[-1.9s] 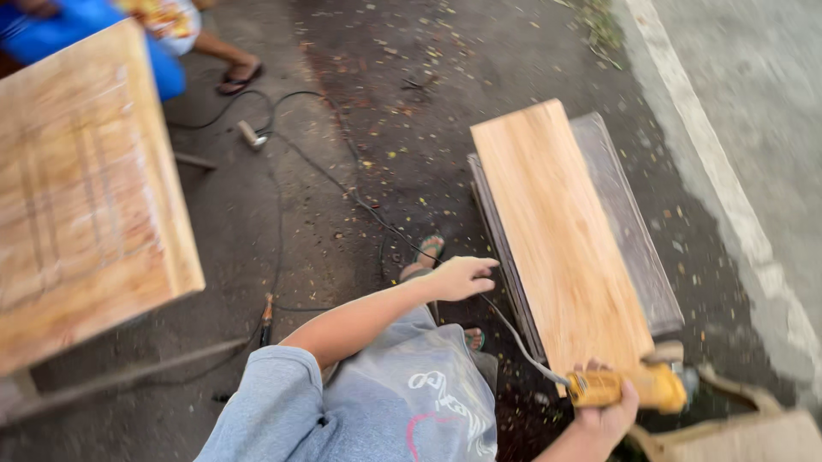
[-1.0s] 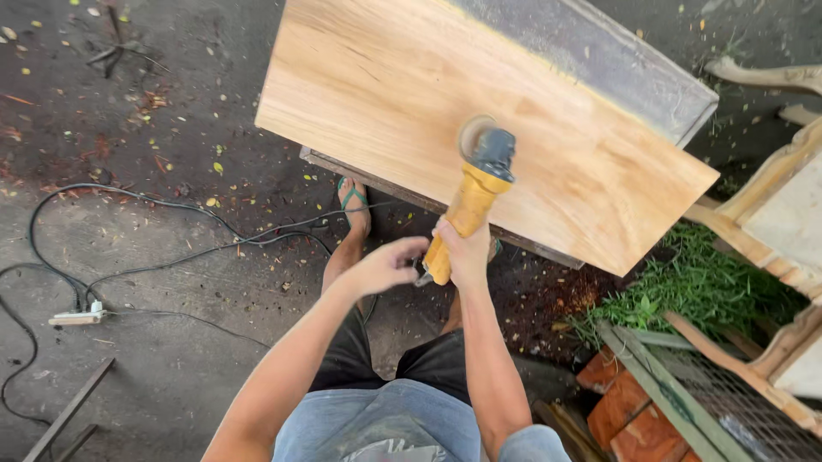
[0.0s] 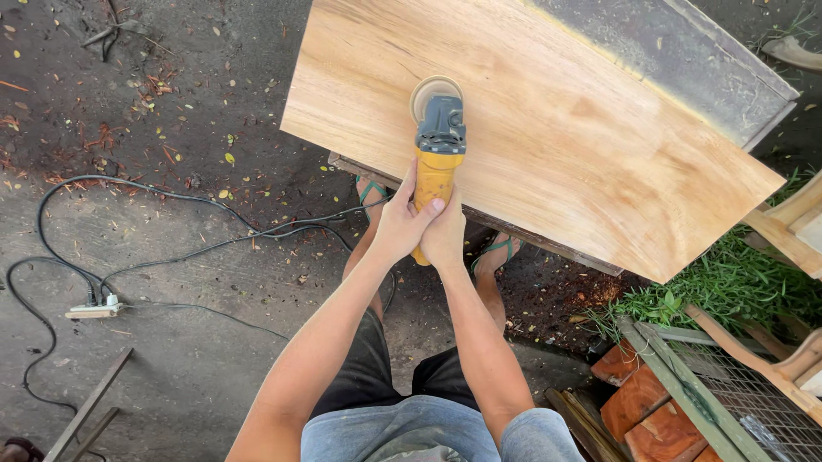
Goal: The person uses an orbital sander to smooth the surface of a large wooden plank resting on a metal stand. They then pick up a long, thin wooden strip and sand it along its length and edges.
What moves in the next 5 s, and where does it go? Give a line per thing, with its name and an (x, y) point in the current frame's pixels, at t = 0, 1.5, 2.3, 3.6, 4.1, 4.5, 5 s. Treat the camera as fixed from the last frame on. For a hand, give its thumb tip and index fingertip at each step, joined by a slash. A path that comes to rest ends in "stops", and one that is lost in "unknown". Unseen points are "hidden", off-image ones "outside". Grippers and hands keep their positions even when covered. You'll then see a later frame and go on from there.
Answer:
yellow angle grinder sander: (438, 160) (376, 97) (522, 141) (536, 173) (365, 105) (370, 132) (393, 158)
left hand: (442, 201)/(416, 160) (382, 135)/(358, 99) (535, 175)/(501, 133) (541, 206)/(509, 160) (378, 142)/(345, 106) (376, 166)/(350, 132) (403, 193)/(377, 156)
right hand: (415, 204)/(445, 182) (359, 151)/(386, 117) (496, 180)/(523, 160) (504, 206)/(527, 190) (350, 158)/(377, 130) (344, 177)/(371, 150) (376, 204)/(409, 174)

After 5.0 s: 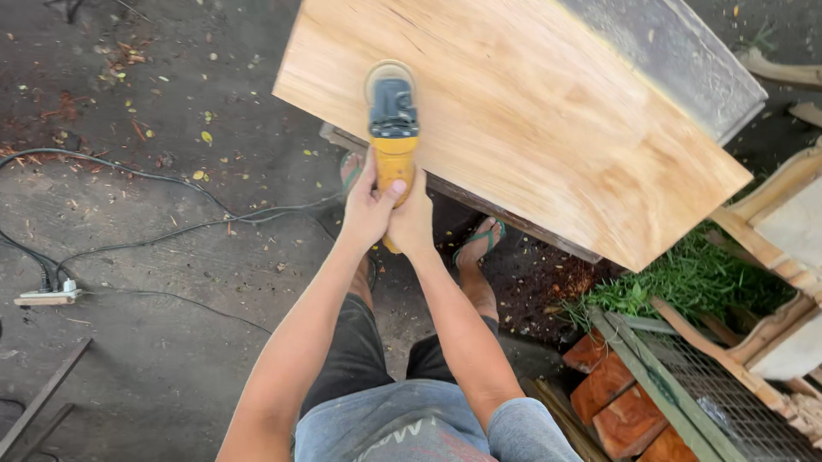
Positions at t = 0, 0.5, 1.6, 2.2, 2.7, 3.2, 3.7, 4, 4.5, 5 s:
yellow angle grinder sander: (393, 146) (548, 203) (397, 133) (618, 174) (554, 92) (621, 153) (616, 147) (656, 182) (659, 192) (662, 184)
left hand: (403, 182)/(376, 144) (542, 232)/(531, 184) (408, 174)/(380, 131) (612, 201)/(590, 160) (553, 127)/(523, 89) (621, 180)/(596, 141) (609, 176)/(585, 141) (651, 209)/(629, 174) (655, 217)/(632, 182) (659, 213)/(640, 178)
right hand: (374, 192)/(408, 164) (510, 221)/(527, 212) (385, 182)/(419, 148) (589, 197)/(601, 183) (547, 134)/(566, 111) (598, 177)/(611, 170) (610, 181)/(624, 165) (639, 208)/(652, 200) (645, 214)/(656, 205) (654, 214)/(663, 201)

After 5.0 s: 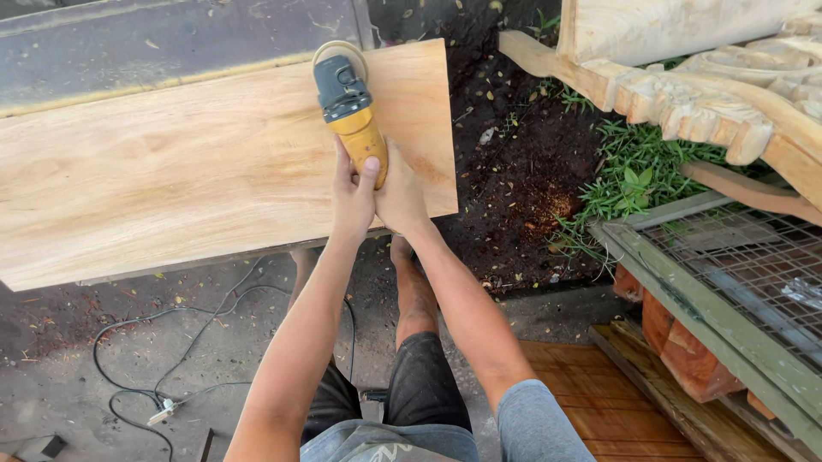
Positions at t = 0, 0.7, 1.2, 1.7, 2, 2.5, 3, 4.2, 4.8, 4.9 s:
yellow angle grinder sander: (355, 126) (445, 118) (418, 175) (421, 173) (432, 210) (443, 229) (433, 233) (438, 248) (428, 264) (432, 257)
left hand: (379, 159)/(346, 131) (444, 157)/(410, 118) (417, 204)/(395, 162) (415, 204)/(401, 155) (423, 236)/(412, 187) (428, 258)/(421, 209) (423, 260)/(415, 212) (431, 275)/(424, 229) (421, 283)/(417, 236) (422, 284)/(417, 237)
right hand: (365, 171)/(385, 136) (414, 166)/(448, 136) (386, 204)/(419, 186) (384, 203)/(420, 190) (393, 231)/(424, 221) (404, 249)/(434, 242) (393, 254)/(428, 245) (397, 265)/(438, 256) (395, 273)/(431, 266) (394, 272)/(429, 266)

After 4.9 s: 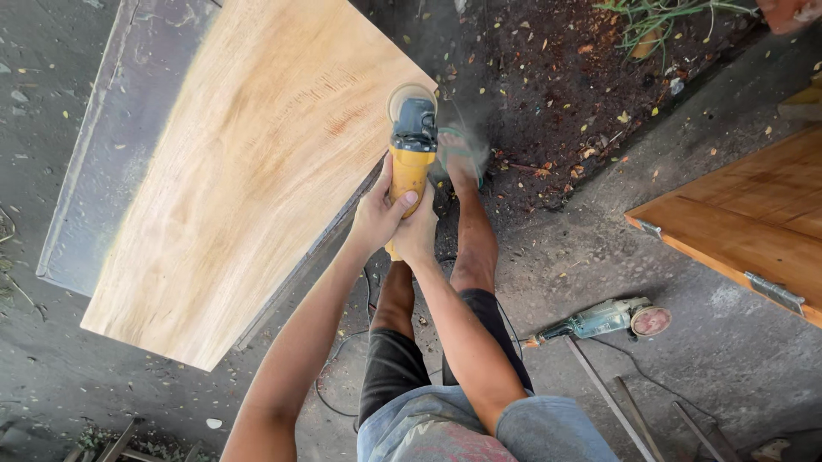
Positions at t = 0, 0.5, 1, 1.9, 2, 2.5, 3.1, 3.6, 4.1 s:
yellow angle grinder sander: (411, 162) (406, 145) (355, 77) (351, 263) (357, 274) (323, 321) (355, 295) (438, 204) (413, 225)
left hand: (415, 194)/(387, 154) (411, 182)/(380, 142) (366, 110)/(330, 76) (363, 290)/(332, 268) (371, 300)/(341, 280) (341, 334)/(320, 318) (377, 304)/(357, 287) (460, 231)/(422, 210) (441, 242)/(413, 226)
right hand: (380, 200)/(419, 173) (375, 193)/(419, 160) (341, 131)/(367, 98) (366, 297)/(367, 254) (371, 307)/(372, 266) (338, 343)/(331, 310) (376, 314)/(370, 281) (442, 243)/(453, 200) (428, 256)/(429, 214)

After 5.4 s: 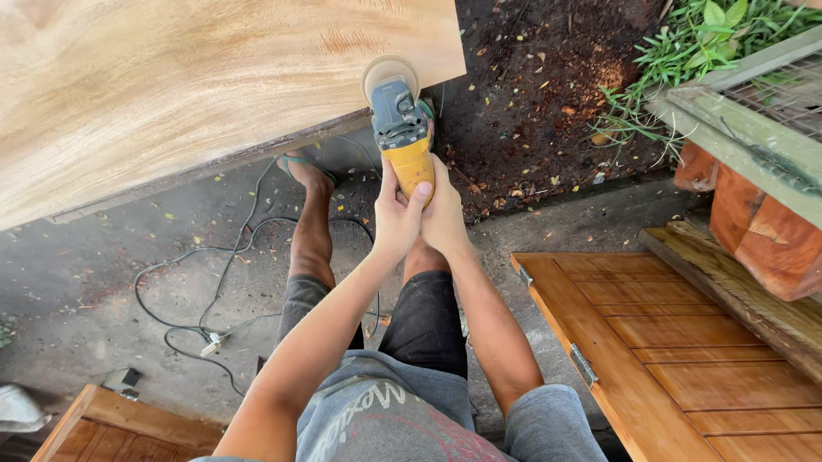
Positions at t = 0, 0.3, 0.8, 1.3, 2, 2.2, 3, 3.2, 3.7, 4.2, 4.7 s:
yellow angle grinder sander: (405, 148) (459, 130) (217, 183) (227, 181) (448, 117) (398, 124) (473, 105) (388, 111) (333, 127) (163, 193) (327, 125)
left hand: (430, 183)/(393, 144) (458, 174)/(422, 123) (241, 216)/(214, 185) (256, 214)/(230, 183) (455, 157)/(418, 114) (408, 166)/(377, 129) (476, 149)/(437, 101) (416, 149)/(382, 110) (339, 170)/(299, 130) (183, 217)/(165, 192) (346, 162)/(310, 132)
right hand: (403, 191)/(431, 151) (432, 172)/(454, 146) (226, 228)/(238, 190) (238, 226)/(250, 183) (426, 161)/(451, 130) (389, 170)/(412, 136) (446, 151)/(477, 121) (400, 160)/(424, 121) (338, 180)/(359, 138) (181, 232)/(188, 184) (324, 174)/(349, 130)

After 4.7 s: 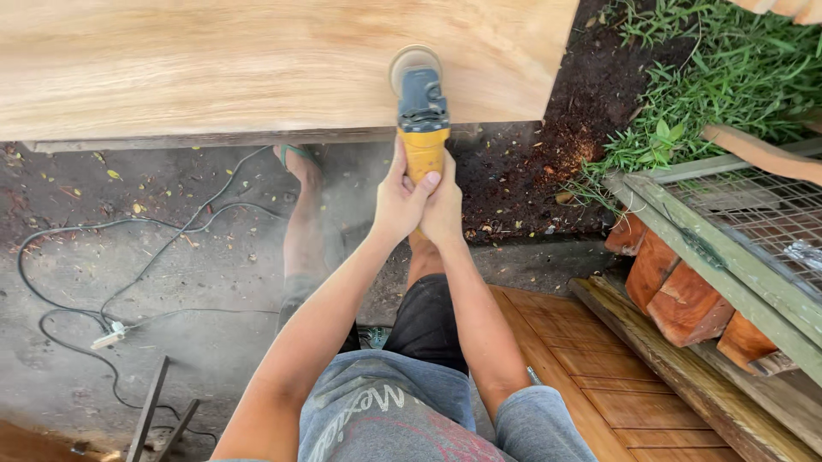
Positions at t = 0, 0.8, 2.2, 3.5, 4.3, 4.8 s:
yellow angle grinder sander: (423, 135) (458, 123) (268, 126) (332, 103) (434, 99) (559, 98)
left hand: (435, 172)/(397, 135) (479, 157)/(449, 124) (288, 162)/(248, 130) (358, 140)/(326, 109) (460, 134)/(427, 102) (554, 136)/(524, 91)
right hand: (404, 178)/(437, 145) (456, 165)/(479, 128) (261, 176)/(292, 133) (341, 155)/(370, 108) (436, 149)/(464, 108) (526, 134)/(556, 110)

